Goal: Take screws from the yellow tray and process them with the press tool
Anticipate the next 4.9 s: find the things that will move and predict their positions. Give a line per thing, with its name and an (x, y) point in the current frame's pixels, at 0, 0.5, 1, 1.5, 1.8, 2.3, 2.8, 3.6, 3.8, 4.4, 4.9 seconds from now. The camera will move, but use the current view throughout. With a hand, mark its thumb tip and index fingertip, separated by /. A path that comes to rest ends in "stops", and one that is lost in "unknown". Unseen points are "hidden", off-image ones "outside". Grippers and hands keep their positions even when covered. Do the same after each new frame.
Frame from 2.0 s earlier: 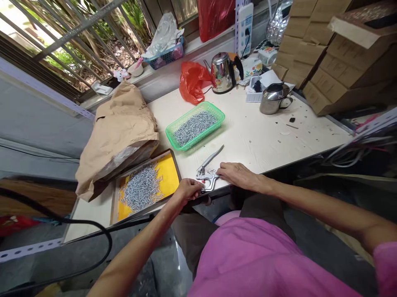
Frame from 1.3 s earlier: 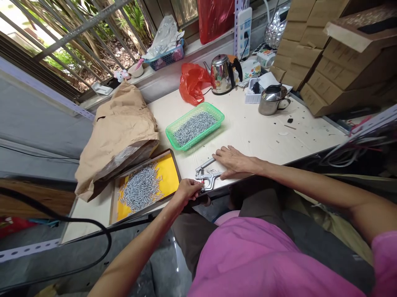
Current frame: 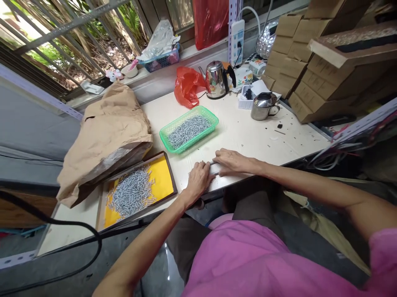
silver press pliers: (213, 171) (194, 181) (175, 180) (175, 180) (191, 181) (201, 177) (202, 177) (203, 178) (202, 179) (213, 172) (211, 169)
left hand: (214, 175)/(212, 168) (231, 191)/(227, 177) (221, 212)/(222, 204) (150, 183)/(153, 186) (155, 181)/(158, 182) (195, 186)/(194, 190) (197, 189)/(196, 193) (196, 189)/(196, 194) (195, 186)/(194, 189) (214, 178)/(212, 169) (213, 174)/(211, 166)
right hand: (219, 174)/(218, 165) (210, 158)/(210, 157) (185, 188)/(187, 189) (181, 136)/(177, 133) (209, 174)/(207, 172) (218, 180)/(216, 180) (219, 181)/(217, 180) (217, 180)/(209, 165) (217, 179)/(209, 168) (219, 175)/(219, 169) (216, 172)/(216, 164)

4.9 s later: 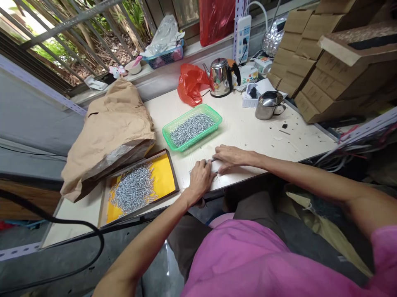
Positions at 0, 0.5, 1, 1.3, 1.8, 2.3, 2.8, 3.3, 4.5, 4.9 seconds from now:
silver press pliers: (213, 167) (198, 176) (195, 184) (195, 184) (195, 184) (195, 184) (200, 177) (202, 175) stops
small silver screw: hidden hidden hidden hidden (158, 179) (151, 188) (195, 185) (198, 186) stops
left hand: (215, 173)/(213, 165) (234, 189)/(229, 174) (163, 185)/(166, 183) (149, 174)/(151, 177) (160, 180)/(159, 181) (155, 189)/(155, 187) (198, 185)/(195, 190) (201, 187)/(194, 194) (200, 188)/(193, 194) (197, 190)/(194, 194)
right hand: (218, 171)/(218, 163) (204, 162)/(203, 163) (180, 170)/(181, 171) (185, 133)/(181, 128) (156, 178)/(158, 178) (163, 178)/(161, 176) (217, 180)/(215, 179) (219, 176)/(216, 178) stops

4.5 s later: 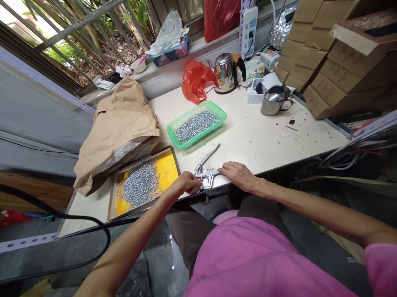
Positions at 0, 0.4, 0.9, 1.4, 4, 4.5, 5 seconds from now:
right hand: (224, 173)/(221, 174) (224, 173)/(221, 174) (220, 174)/(217, 163) (221, 175)/(218, 160) unknown

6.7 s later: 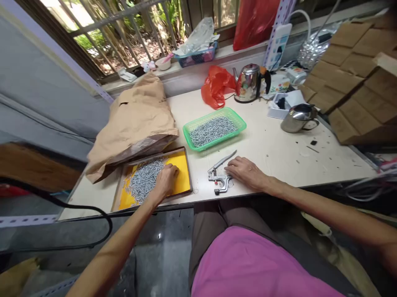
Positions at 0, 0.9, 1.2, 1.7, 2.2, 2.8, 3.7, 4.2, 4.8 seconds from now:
silver press pliers: (220, 176) (224, 175) (224, 176) (223, 176) (221, 175) (224, 176) (236, 171) (238, 175) (221, 175)
right hand: (229, 171)/(226, 169) (236, 178)/(228, 175) (237, 178)/(231, 178) (230, 166)/(225, 161) (225, 155)/(226, 156) (234, 178)/(228, 161) (242, 181)/(238, 165) (243, 177)/(242, 177) (233, 158)/(232, 156)

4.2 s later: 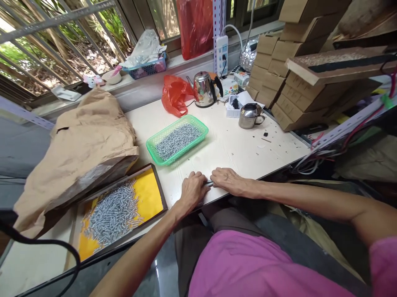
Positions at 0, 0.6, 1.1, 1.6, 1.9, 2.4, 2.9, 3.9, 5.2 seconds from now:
silver press pliers: (208, 184) (192, 188) (189, 195) (189, 195) (189, 195) (193, 190) (194, 188) (201, 185) (191, 188)
small silver screw: hidden hidden hidden hidden hidden (165, 192) (179, 194) (192, 195) (189, 201)
left hand: (208, 186)/(206, 182) (226, 202)/(221, 186) (223, 222)/(219, 211) (131, 189)/(135, 191) (133, 186)/(137, 187) (162, 190)/(163, 190) (181, 193)/(178, 190) (196, 195)/(190, 197) (194, 202)/(190, 208)
right hand: (214, 183)/(215, 183) (203, 166)/(202, 164) (182, 205)/(184, 207) (185, 152)/(181, 150) (206, 190)/(205, 193) (206, 192)/(205, 192) (207, 191)/(204, 187) (206, 189)/(207, 186) (201, 192)/(194, 175)

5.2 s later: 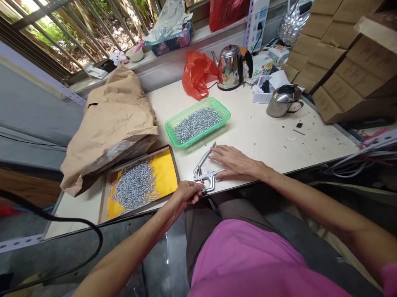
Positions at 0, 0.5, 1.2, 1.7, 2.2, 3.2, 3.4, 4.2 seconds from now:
silver press pliers: (205, 172) (206, 174) (207, 175) (216, 168) (218, 170) (208, 173) (207, 168) (208, 171)
left hand: (207, 186)/(202, 191) (208, 186)/(204, 191) (205, 187)/(204, 192) (218, 178)/(214, 165) (219, 172)/(218, 170) (206, 183)/(200, 192) (202, 178)/(199, 186) (152, 179)/(152, 181)
right hand: (215, 178)/(209, 160) (217, 178)/(205, 157) (221, 178)/(215, 159) (222, 176)/(217, 161) (222, 170)/(223, 167) (221, 174)/(220, 172) (221, 167)/(220, 166) (221, 169)/(219, 168)

